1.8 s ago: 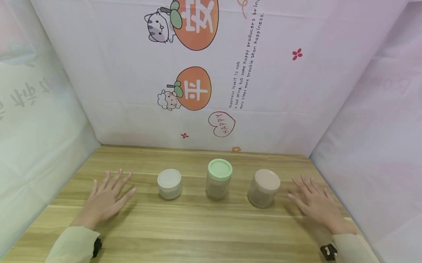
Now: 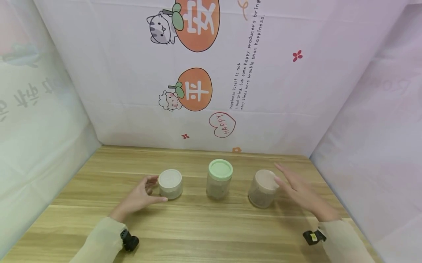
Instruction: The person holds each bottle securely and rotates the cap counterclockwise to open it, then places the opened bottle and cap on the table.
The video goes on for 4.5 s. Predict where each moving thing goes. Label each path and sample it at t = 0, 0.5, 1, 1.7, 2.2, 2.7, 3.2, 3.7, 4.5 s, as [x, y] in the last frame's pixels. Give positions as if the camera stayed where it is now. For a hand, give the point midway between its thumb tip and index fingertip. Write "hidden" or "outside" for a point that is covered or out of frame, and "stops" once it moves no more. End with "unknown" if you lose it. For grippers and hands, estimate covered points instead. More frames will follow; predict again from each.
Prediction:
right hand: [280, 171] [263, 165] [239, 159] [194, 166] [177, 173] [174, 176] stops

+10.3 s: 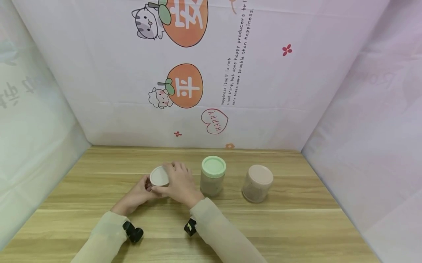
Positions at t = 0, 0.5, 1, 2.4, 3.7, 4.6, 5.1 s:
off-white screw cap: [162, 176] [162, 177] [162, 176] [161, 173] [158, 185] [162, 209] [163, 215]
right hand: [162, 176] [160, 177] [161, 176] [161, 171] [159, 184] [167, 208] [169, 214]

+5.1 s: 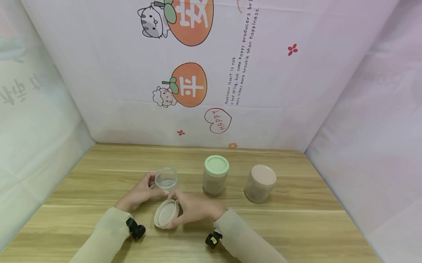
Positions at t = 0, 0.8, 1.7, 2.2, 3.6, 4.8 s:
left hand: [168, 183] [168, 183] [167, 183] [167, 183] [170, 163] [215, 172]
right hand: [172, 212] [168, 216] [170, 213] [173, 202] [210, 164] [221, 157]

